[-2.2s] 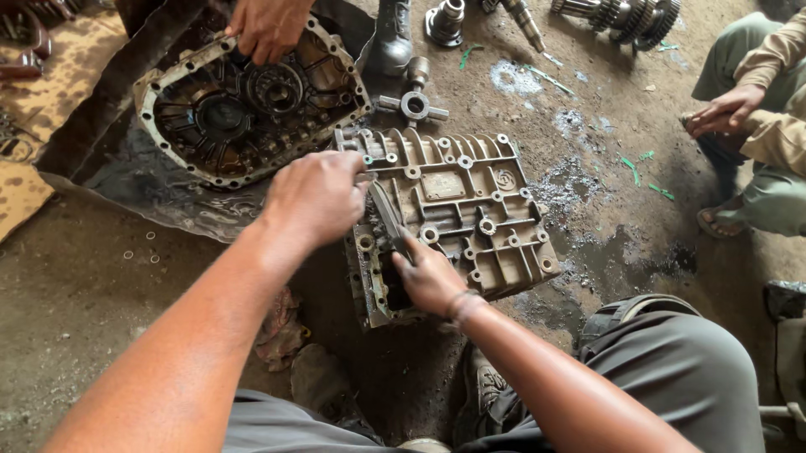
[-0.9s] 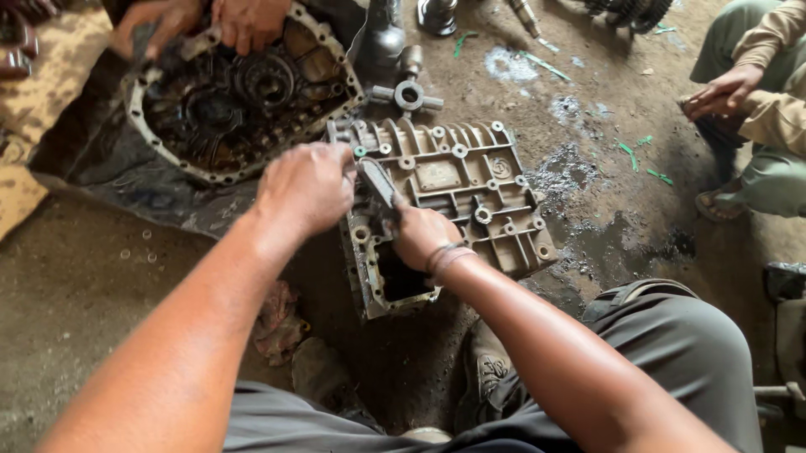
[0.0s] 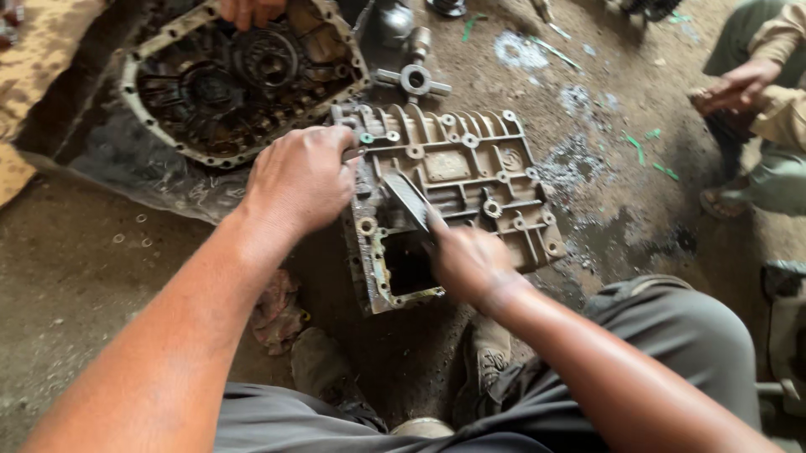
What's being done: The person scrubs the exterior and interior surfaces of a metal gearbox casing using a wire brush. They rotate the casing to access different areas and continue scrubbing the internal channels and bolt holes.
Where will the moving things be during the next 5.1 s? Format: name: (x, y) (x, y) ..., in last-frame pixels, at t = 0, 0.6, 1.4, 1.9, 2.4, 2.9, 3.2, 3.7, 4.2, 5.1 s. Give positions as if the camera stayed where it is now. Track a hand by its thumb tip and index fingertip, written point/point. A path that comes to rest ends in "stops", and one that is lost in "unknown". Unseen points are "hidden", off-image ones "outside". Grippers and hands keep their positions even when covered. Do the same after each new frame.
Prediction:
black wire brush: (414, 206) (392, 176) (415, 226) (430, 219) (440, 190) (400, 200) (395, 196) (397, 187) (391, 187) (459, 181)
left hand: (353, 156)/(354, 152) (348, 163)/(342, 161) (351, 167)/(350, 167) (349, 169)/(349, 165) (322, 192)/(318, 188) (325, 166)/(325, 168) (298, 216)/(295, 229) (308, 227)/(306, 244) (313, 224)/(311, 242) (309, 219)/(302, 232)
right hand: (444, 249)/(435, 207) (416, 206)/(405, 178) (449, 261)/(437, 227) (473, 255)/(451, 210) (458, 184)/(493, 199) (423, 190)/(444, 176) (426, 184)/(461, 179) (414, 179)/(448, 176) (407, 167)/(436, 156) (473, 180)/(508, 189)

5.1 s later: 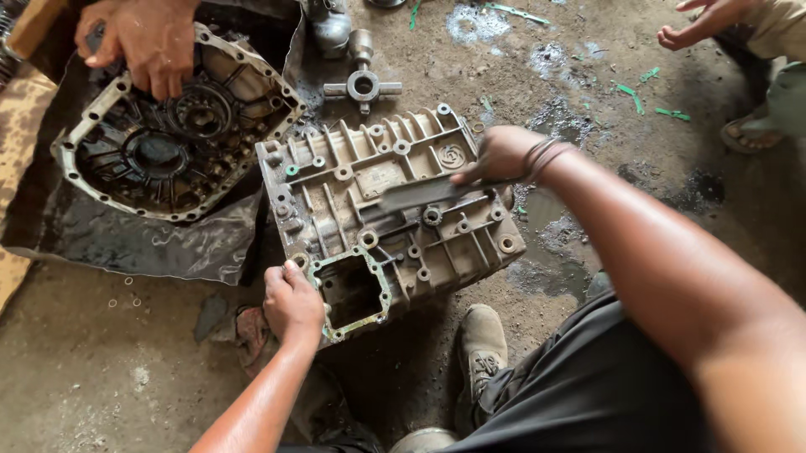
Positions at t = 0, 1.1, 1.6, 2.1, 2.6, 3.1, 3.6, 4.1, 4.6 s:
black wire brush: (432, 190) (402, 168) (410, 162) (390, 164) (368, 172) (374, 175) (368, 162) (358, 148) (350, 135)
thin flat metal scraper blade: hidden hidden hidden (255, 286) (278, 280) (282, 270) (287, 268) (288, 269) (275, 281)
left hand: (291, 262)/(290, 274) (333, 266)/(298, 248) (327, 269)/(298, 258) (334, 262)/(304, 249) (333, 258)/(324, 255) (328, 254)/(327, 250) (345, 247)/(329, 247) (346, 248)/(334, 243) (347, 255)/(326, 242)
right hand: (444, 187)/(489, 184) (431, 166)/(462, 161) (430, 167)/(465, 166) (417, 187)/(421, 147) (402, 208)/(388, 181) (400, 214)/(394, 182) (401, 179)/(403, 175) (384, 184)/(373, 155) (373, 175)/(367, 149)

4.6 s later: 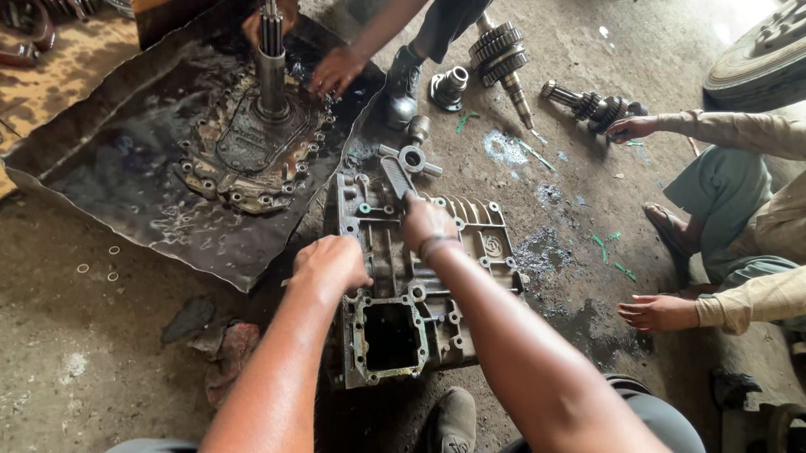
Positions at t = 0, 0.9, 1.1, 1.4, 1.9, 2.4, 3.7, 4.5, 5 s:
black wire brush: (402, 185) (428, 286) (419, 251) (425, 282) (424, 278) (423, 264) (428, 259) (421, 274) (412, 275)
left hand: (370, 284)/(349, 265) (373, 276)/(352, 262) (375, 273)/(351, 260) (376, 274)/(353, 263) (373, 267)/(355, 263) (374, 266)/(350, 267) (365, 271)/(348, 254) (360, 263)/(343, 248) (360, 254)/(342, 254)
right hand: (407, 225)/(408, 202) (451, 342)/(444, 301) (443, 303)/(432, 262) (462, 339)/(446, 285) (453, 334)/(443, 283) (451, 313)/(437, 273) (447, 293)/(441, 260) (449, 323)/(439, 280) (450, 329)/(428, 279)

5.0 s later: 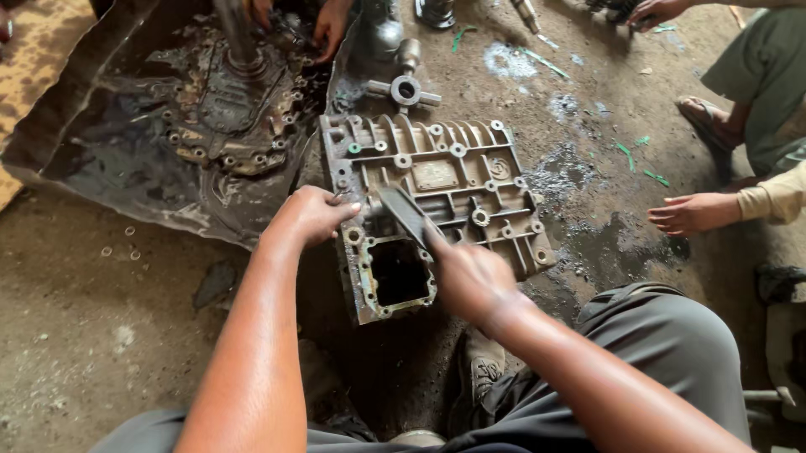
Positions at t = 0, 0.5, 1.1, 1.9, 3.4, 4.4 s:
black wire brush: (413, 220) (410, 240) (412, 238) (481, 198) (472, 229) (456, 261)
ribbed metal gearbox casing: (436, 214) (436, 214) (436, 214) (482, 202) (441, 208) (435, 212)
left hand: (358, 208)/(342, 212) (357, 189)/(338, 213) (353, 186)/(340, 216) (327, 190)/(310, 191) (321, 175)/(313, 171) (336, 159)/(334, 154)
right hand: (458, 268)/(430, 221) (449, 281)/(428, 241) (452, 273)/(429, 229) (513, 215)/(519, 199) (508, 265)/(484, 237) (473, 325)/(472, 267)

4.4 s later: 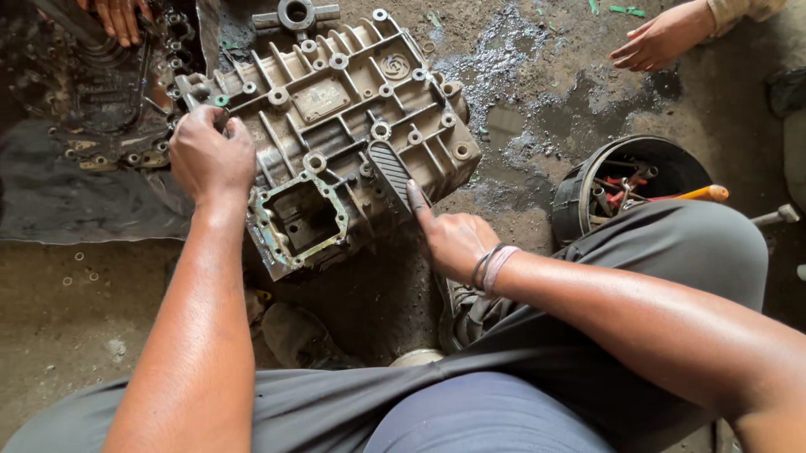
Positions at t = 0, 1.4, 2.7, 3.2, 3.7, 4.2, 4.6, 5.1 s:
black wire brush: (398, 180) (497, 99) (271, 199) (302, 191) (286, 189) (252, 180) (264, 182) (245, 190)
ribbed metal gearbox casing: (327, 143) (348, 152) (349, 179) stops
thin flat metal scraper blade: hidden hidden (331, 222) (359, 221) (339, 238) (356, 200) (365, 172) (389, 153)
left hand: (225, 121)/(221, 116) (255, 248)/(280, 250) (291, 204)/(335, 206) (337, 187)/(358, 207) (304, 186)/(317, 198) (293, 213)/(233, 197) (269, 228)/(234, 198) (294, 206)/(260, 226)
right hand: (438, 239)/(418, 180) (485, 133)/(494, 124) (339, 259)/(329, 235) (348, 237)/(336, 209) (338, 235)/(331, 227) (357, 195)/(353, 191) (365, 172)/(364, 170) (392, 150)/(398, 136)

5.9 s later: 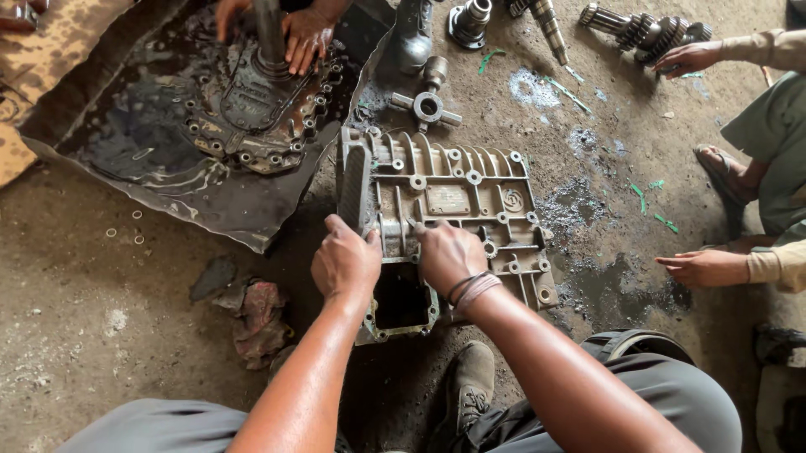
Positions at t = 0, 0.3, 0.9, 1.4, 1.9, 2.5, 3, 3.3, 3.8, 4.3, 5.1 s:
thin flat metal scraper blade: (417, 228) (403, 203) (409, 226) (410, 204) hidden hidden hidden hidden (421, 202) (420, 226) (457, 222)
right hand: (431, 238)/(417, 236) (424, 219)/(414, 224) (418, 234)/(419, 240) (416, 221)/(416, 225) (427, 226)/(421, 231) (429, 221)/(424, 226) (428, 221)/(418, 222) (431, 222)/(417, 211) (430, 217)/(423, 218) (437, 231)/(429, 234) (456, 213)/(455, 210)

